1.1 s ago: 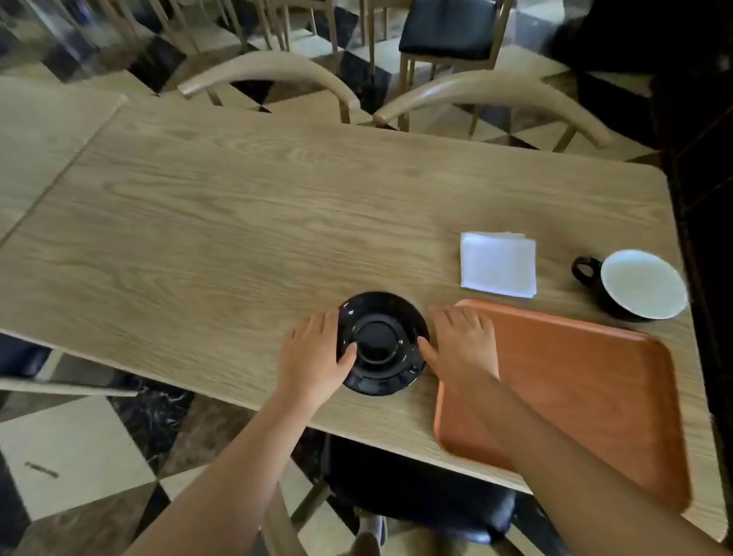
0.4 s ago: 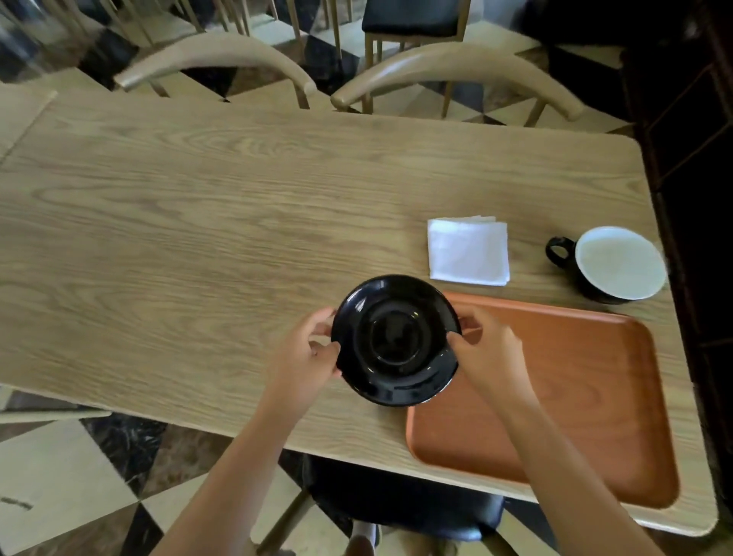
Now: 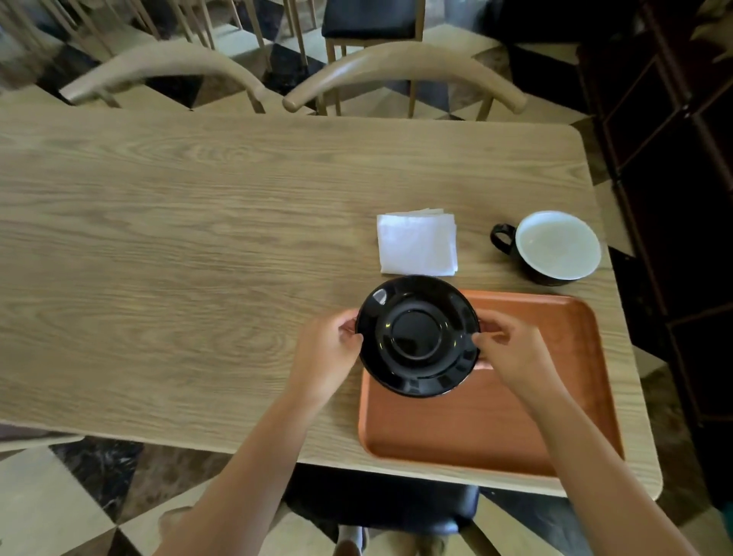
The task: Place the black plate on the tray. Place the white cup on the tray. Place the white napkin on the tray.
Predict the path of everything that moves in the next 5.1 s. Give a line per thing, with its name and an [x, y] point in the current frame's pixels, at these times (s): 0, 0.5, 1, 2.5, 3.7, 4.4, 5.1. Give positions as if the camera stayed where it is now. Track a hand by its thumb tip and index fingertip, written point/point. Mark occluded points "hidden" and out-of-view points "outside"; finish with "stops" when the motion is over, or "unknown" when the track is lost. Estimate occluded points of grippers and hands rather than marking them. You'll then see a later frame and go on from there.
black plate: [417, 335] [425, 342] [430, 341] stops
white cup with black exterior: [554, 248] [554, 248] [554, 248] [578, 305] [588, 315] stops
folded white napkin: [417, 243] [417, 243] [417, 243] [417, 243] [417, 243] [414, 244] [440, 275]
left hand: [359, 334]/[375, 312] [368, 340]/[383, 314] [366, 324]/[365, 313] [544, 346]/[538, 316] [440, 264]/[437, 232] [391, 241]/[384, 226] [416, 275]/[422, 253]
right hand: [475, 339]/[457, 313] [476, 343]/[461, 321] [486, 336]/[477, 322] [611, 356]/[622, 337] [504, 267]/[509, 247] [445, 257]/[440, 231] [479, 273]/[494, 242]

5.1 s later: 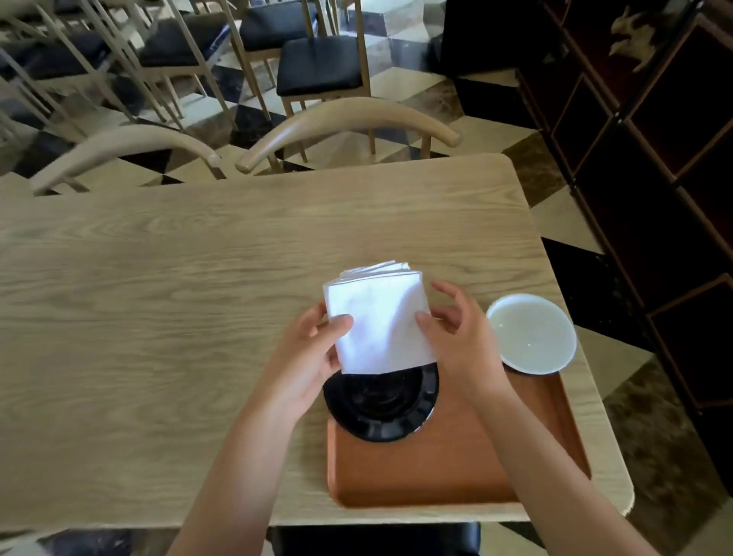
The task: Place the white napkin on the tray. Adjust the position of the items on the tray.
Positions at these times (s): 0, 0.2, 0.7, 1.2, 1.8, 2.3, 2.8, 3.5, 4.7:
black plate: [381, 392] [381, 392] [381, 392] [381, 392] [381, 392] [381, 392] [382, 419] [380, 411] [380, 411]
white cup with black exterior: [530, 335] [530, 335] [530, 335] [530, 335] [530, 335] [530, 335] [530, 335] [529, 337] [502, 353]
folded white napkin: [379, 320] [423, 383] [494, 442] [506, 443] [505, 446] [513, 452] stops
left hand: [354, 324]/[360, 300] [389, 381]/[395, 367] [468, 462]/[467, 429] [501, 502]/[483, 450] [468, 495]/[454, 433] [375, 477]/[361, 425] [376, 519]/[369, 456] [494, 350]/[472, 306] [458, 377]/[445, 339]
right hand: [418, 311]/[427, 279] [464, 375]/[472, 349] [529, 449]/[521, 431] [549, 473]/[540, 436] [500, 465]/[487, 430] [426, 466]/[420, 425] [433, 483]/[426, 450] [558, 346]/[568, 303] [550, 379]/[552, 337]

